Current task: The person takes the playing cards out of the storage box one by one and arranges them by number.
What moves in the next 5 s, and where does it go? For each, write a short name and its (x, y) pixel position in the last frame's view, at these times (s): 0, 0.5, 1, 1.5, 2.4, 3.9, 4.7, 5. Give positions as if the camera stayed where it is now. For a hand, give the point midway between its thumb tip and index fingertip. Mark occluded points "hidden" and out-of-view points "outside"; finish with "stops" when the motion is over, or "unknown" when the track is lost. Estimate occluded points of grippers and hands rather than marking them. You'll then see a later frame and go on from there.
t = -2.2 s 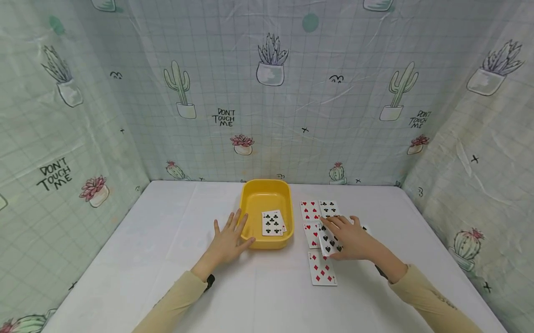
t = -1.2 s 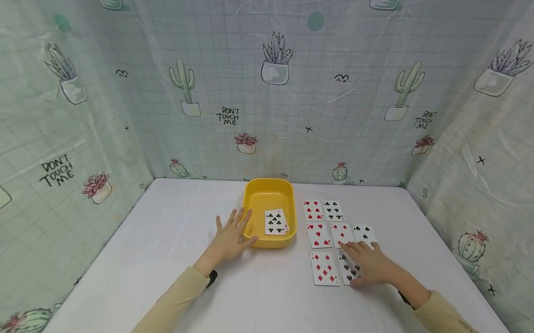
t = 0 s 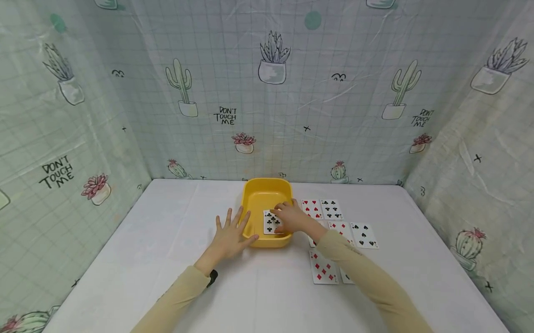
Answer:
eight of clubs playing card: (274, 222) (273, 222) (274, 222) (273, 218) (304, 217) (371, 261) (377, 266) (378, 267)
right hand: (271, 222) (266, 223) (266, 223) (266, 220) (299, 219) (366, 261) (372, 268) (372, 268)

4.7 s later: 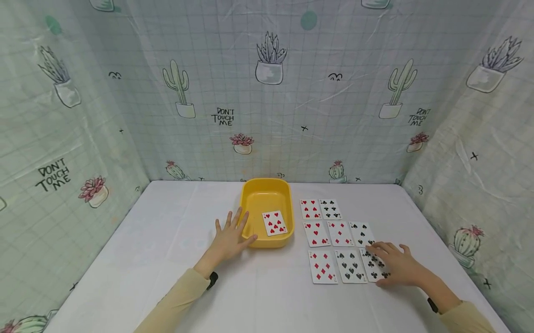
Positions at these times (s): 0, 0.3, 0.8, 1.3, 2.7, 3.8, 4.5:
right hand: (370, 267) (371, 267) (363, 257) (328, 232) (275, 213) (267, 224) (267, 224)

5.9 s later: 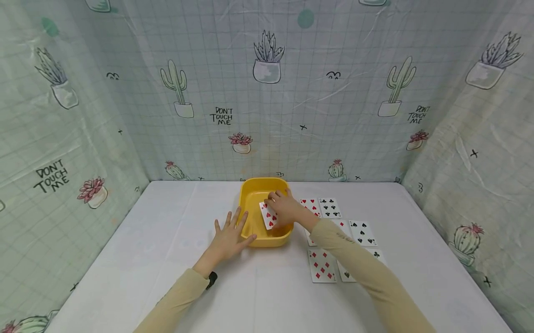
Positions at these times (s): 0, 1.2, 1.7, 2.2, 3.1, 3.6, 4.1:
eight of hearts playing card: (270, 215) (291, 214) (308, 222) (332, 235) (375, 248) (394, 255) (402, 258)
right hand: (265, 216) (286, 215) (302, 224) (326, 236) (370, 248) (388, 256) (397, 260)

